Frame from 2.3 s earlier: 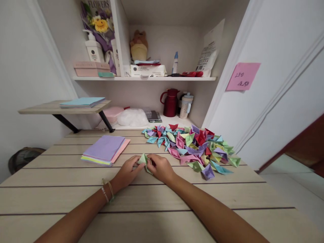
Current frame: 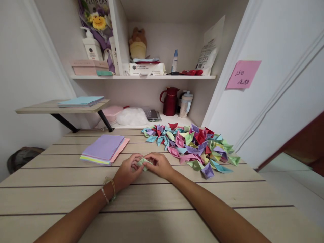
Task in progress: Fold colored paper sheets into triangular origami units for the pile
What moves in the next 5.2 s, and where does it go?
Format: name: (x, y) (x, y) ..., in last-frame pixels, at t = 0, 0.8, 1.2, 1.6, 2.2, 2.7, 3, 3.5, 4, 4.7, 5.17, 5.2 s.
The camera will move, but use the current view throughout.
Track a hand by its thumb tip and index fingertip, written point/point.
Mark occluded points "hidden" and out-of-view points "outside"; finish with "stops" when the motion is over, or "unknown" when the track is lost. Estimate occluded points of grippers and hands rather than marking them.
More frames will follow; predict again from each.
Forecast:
left hand: (144, 166)/(144, 158) (140, 165)/(142, 157) (140, 164)/(141, 158) (141, 162)/(139, 158) (140, 160)/(138, 157) (142, 165)/(142, 157) (141, 162)/(140, 157) (141, 161)/(141, 161) (139, 160)/(140, 159) (142, 162)/(143, 156) (144, 167)/(146, 166) (144, 166)/(146, 166)
right hand: (145, 164)/(143, 160) (147, 163)/(145, 158) (147, 162)/(145, 158) (148, 161)/(146, 159) (147, 160)/(145, 155) (149, 156)/(150, 152) (146, 162)/(146, 157) (147, 160)/(148, 155) (145, 164)/(143, 158) (145, 164)/(144, 155) (146, 160)/(148, 159) (146, 160)/(147, 159)

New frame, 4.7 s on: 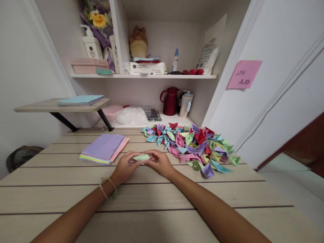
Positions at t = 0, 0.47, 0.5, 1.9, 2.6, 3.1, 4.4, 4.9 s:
left hand: (141, 161)/(143, 156) (144, 167)/(146, 165) (144, 165)/(146, 165) (143, 161)/(145, 164) (140, 162)/(144, 161) (145, 166)/(147, 156) (143, 164)/(144, 162) (140, 163)/(141, 160)
right hand: (145, 164)/(144, 154) (146, 159)/(148, 159) (146, 159)/(147, 158) (148, 160)/(148, 161) (149, 164)/(144, 156) (149, 166)/(146, 161) (146, 161)/(144, 160) (146, 163)/(145, 164)

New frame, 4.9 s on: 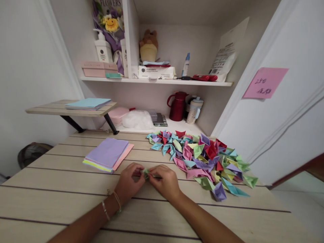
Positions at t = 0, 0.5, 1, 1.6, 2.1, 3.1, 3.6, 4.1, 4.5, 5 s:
light green origami paper: (145, 173) (148, 174) (147, 175) (145, 176) (146, 176) (160, 147) (189, 138) stops
purple paper sheet: (107, 152) (107, 152) (107, 152) (107, 152) (107, 152) (107, 152) (106, 149) (111, 151) (147, 164) (151, 160)
left hand: (144, 175)/(145, 171) (147, 177)/(147, 174) (145, 176)/(147, 172) (142, 174)/(144, 166) (149, 182)/(148, 176) (130, 163)/(129, 152) (116, 159)/(114, 159) (110, 156)/(108, 158) (139, 182)/(144, 182) (137, 170)/(137, 156)
right hand: (150, 176)/(149, 177) (150, 177)/(148, 177) (149, 177)/(148, 178) (148, 176)/(148, 176) (147, 176)/(146, 176) (167, 153)/(167, 150) (188, 142)/(191, 138) (164, 164)/(160, 159) (153, 181)/(156, 153) (157, 171)/(158, 154)

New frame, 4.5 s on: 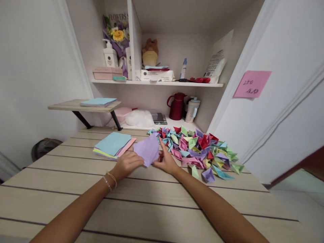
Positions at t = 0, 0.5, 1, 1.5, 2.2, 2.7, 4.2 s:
purple paper sheet: (147, 150) (151, 149) (149, 150) (149, 147) (145, 147) (143, 148) (151, 155)
left hand: (141, 165)/(145, 165) (139, 157)/(140, 146) (142, 156)/(141, 158) (139, 149)/(134, 147) (140, 152)/(138, 144) (145, 157)/(143, 156) (146, 157)/(147, 159)
right hand: (153, 165)/(156, 143) (156, 158)/(157, 145) (153, 162)/(152, 154) (160, 149)/(158, 145) (153, 161)/(149, 152) (154, 158)/(153, 159) (156, 154)/(155, 158)

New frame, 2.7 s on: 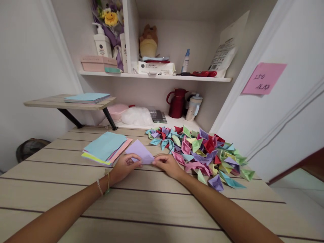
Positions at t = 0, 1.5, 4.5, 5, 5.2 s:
purple paper sheet: (140, 153) (150, 162) (157, 159) stops
left hand: (142, 163)/(140, 161) (143, 163)/(144, 165) (200, 220)/(201, 193) (151, 155)/(150, 157) (151, 155)/(151, 157)
right hand: (153, 164)/(152, 165) (156, 160)/(155, 163) (157, 159)/(156, 159) (159, 156)/(154, 153) (158, 159)/(155, 153)

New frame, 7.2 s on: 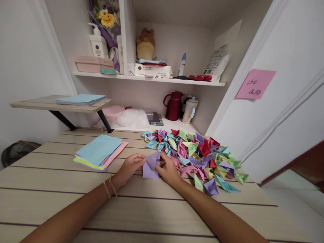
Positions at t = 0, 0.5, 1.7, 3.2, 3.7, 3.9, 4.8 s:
purple paper sheet: (151, 166) (145, 171) (152, 157) (145, 159) (145, 161) (147, 162) (150, 164)
right hand: (156, 165)/(154, 161) (153, 172)/(147, 166) (156, 162)/(158, 152) (153, 162)/(150, 161) (153, 162)/(149, 161) (154, 160)/(149, 161) (152, 166)/(147, 157)

